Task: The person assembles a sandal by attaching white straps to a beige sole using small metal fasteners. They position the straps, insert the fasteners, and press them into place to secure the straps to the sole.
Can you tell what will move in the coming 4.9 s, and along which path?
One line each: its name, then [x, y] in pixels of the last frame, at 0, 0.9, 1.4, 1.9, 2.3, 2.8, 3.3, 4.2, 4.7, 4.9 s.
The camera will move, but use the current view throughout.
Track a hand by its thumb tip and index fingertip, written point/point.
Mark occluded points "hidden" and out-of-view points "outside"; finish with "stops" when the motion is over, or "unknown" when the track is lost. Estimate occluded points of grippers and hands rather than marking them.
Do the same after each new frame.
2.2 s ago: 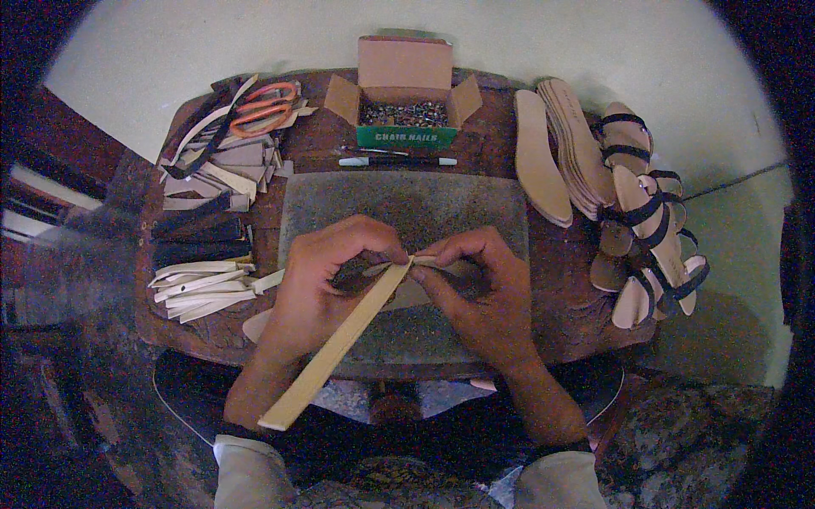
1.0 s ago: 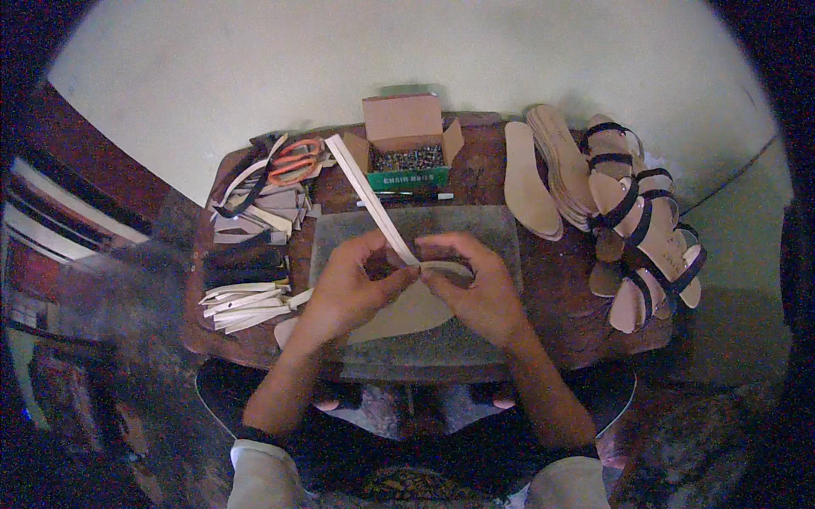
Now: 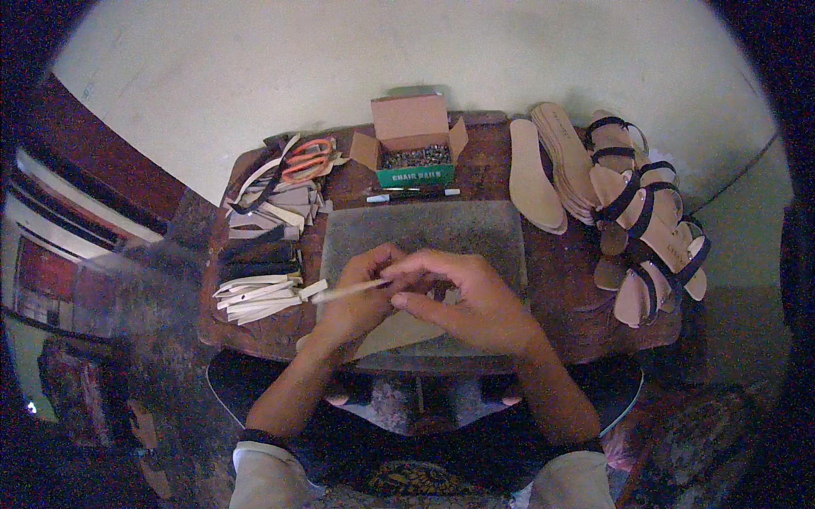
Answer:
beige sandal sole: [401, 331] [398, 334] [379, 317] [374, 281] [390, 288] [406, 305] [414, 299] [425, 320] [413, 320] [414, 320]
white strap: [354, 289] [356, 253] [395, 273] [380, 253] [377, 263] [393, 261] [401, 270] [404, 303] [397, 306] [397, 303]
left hand: [413, 276]/[411, 274] [408, 283]/[404, 263] [392, 262]/[393, 255] [339, 238]/[334, 229] [341, 258]/[334, 254] [356, 284]/[346, 282] [368, 293]/[356, 287] [397, 288]/[400, 275] [388, 282]/[392, 275] [390, 283]/[392, 278]
right hand: [403, 303]/[392, 279] [393, 296]/[393, 234] [404, 316]/[396, 291] [430, 276]/[416, 245] [436, 267]/[436, 253] [438, 245]/[434, 223] [427, 251]/[427, 230] [414, 276]/[417, 261] [409, 290]/[401, 268] [409, 285]/[403, 265]

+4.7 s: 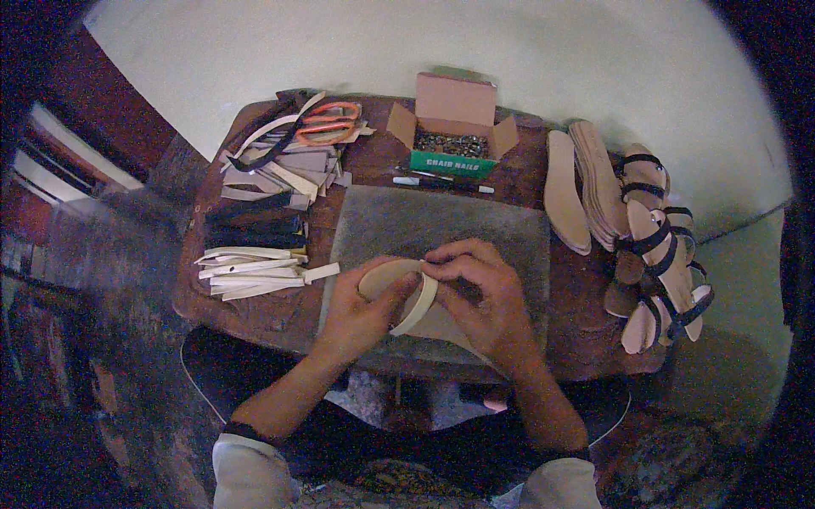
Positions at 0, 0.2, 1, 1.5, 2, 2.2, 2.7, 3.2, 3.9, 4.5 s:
beige sandal sole: [437, 323] [437, 323] [436, 283] [436, 282] stops
white strap: [420, 305] [421, 302] [392, 270] [396, 271] [395, 271] [399, 270] [401, 271] [401, 271] [403, 271] [410, 271]
small metal fastener: hidden hidden hidden hidden hidden hidden hidden hidden [444, 140] [466, 147]
left hand: [413, 278]/[415, 270] [414, 278]/[415, 272] [381, 254]/[384, 251] [385, 255]/[387, 252] [386, 256]/[386, 251] [385, 256]/[387, 251] [388, 258]/[392, 254] [391, 258]/[393, 253] stops
right hand: [438, 290]/[433, 265] [438, 285]/[435, 262] [471, 165]/[473, 156] [457, 144]/[451, 137] [466, 149]/[465, 143] [465, 148]/[462, 142] [450, 140]/[457, 136] [441, 135]/[444, 131] [455, 123]/[460, 129] [465, 133]/[467, 133]

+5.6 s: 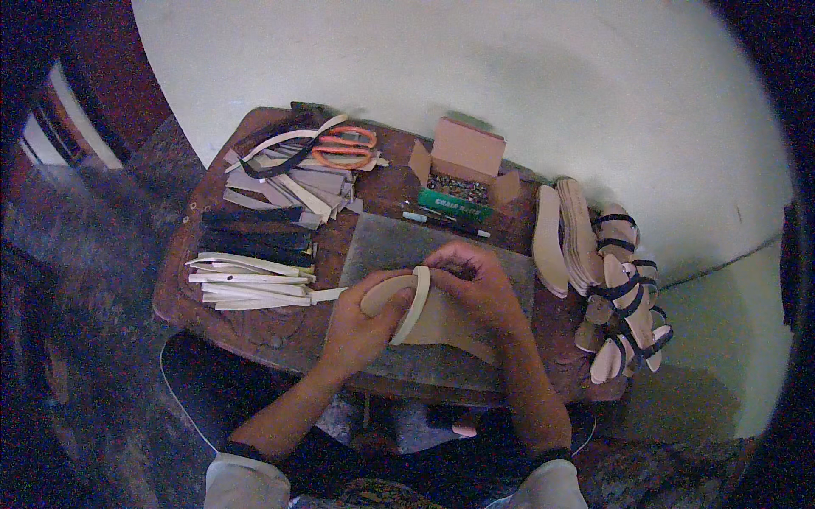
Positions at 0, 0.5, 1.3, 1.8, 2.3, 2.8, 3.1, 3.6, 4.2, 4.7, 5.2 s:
white strap: [415, 305] [413, 308] [426, 312] stops
small metal fastener: [429, 268] [433, 280] hidden hidden hidden hidden hidden [417, 288] [416, 293] [414, 292] hidden
right hand: [429, 276]/[427, 269] [441, 292]/[439, 281] [430, 307]/[427, 294] [430, 307]/[428, 292] [428, 305]/[422, 290] [430, 302]/[424, 285] [425, 301]/[419, 274] [426, 299]/[423, 281] [425, 301]/[425, 288] [423, 300]/[424, 290] [420, 298]/[421, 282]

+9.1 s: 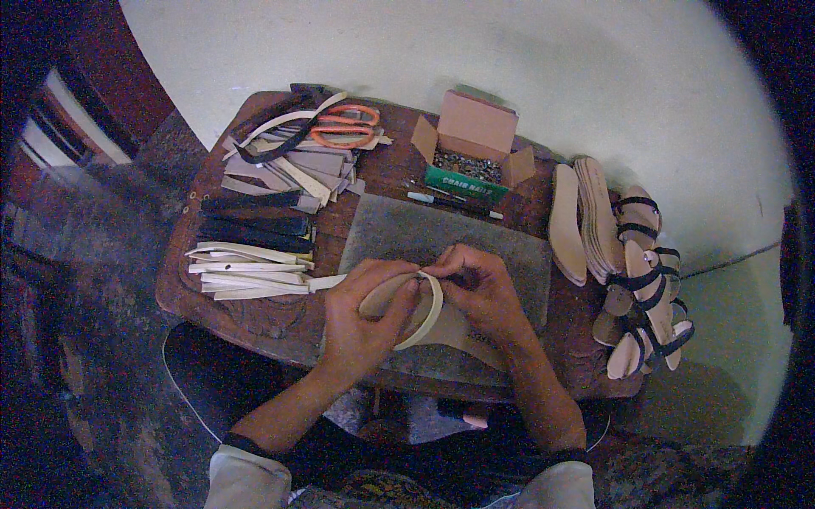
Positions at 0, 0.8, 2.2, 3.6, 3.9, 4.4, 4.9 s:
right hand: [428, 293]/[430, 282] [426, 287]/[424, 265] [437, 285]/[436, 263] [435, 288]/[435, 267] stops

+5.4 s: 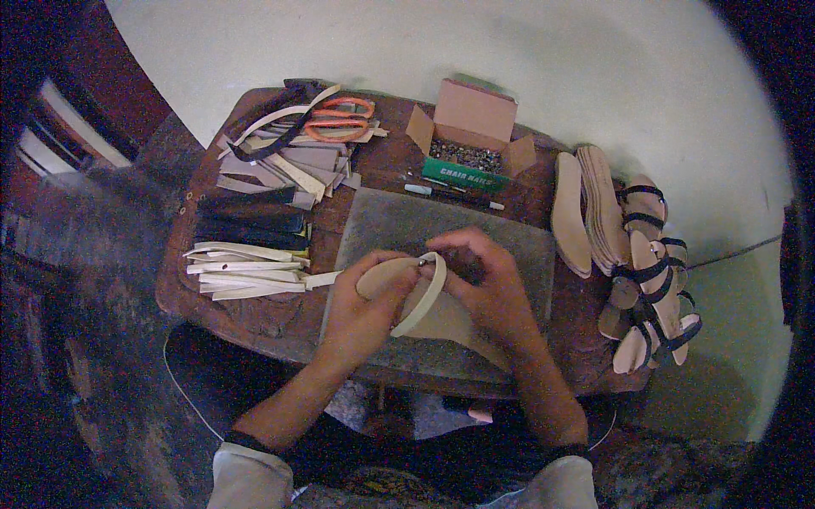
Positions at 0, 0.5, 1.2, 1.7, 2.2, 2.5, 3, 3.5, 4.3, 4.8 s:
beige sandal sole: [443, 318] [441, 288] [447, 305] [460, 306] [458, 299] stops
white strap: [428, 299] [398, 277] [403, 304] [408, 306] [410, 304] [415, 306] [428, 280] [428, 280] [428, 280] hidden
small metal fastener: [422, 261] [398, 242] hidden hidden hidden hidden hidden hidden hidden hidden
white strap: hidden hidden hidden hidden hidden hidden hidden hidden [265, 256] [339, 257]
left hand: [413, 271]/[412, 266] [389, 250]/[392, 240] [388, 291]/[413, 254] [397, 343]/[434, 269] [407, 351]/[437, 259] [401, 350]/[430, 263] [413, 332]/[430, 251] [239, 265]/[241, 250] [228, 255]/[228, 243] [300, 270]/[306, 243]
right hand: [430, 273]/[433, 252] [442, 314]/[442, 253] [467, 342]/[456, 291] [482, 342]/[468, 286] [478, 339]/[465, 285] [478, 339]/[465, 284] [478, 323]/[470, 281] [364, 313]/[360, 288] [313, 241]/[314, 237] [405, 269]/[403, 254]

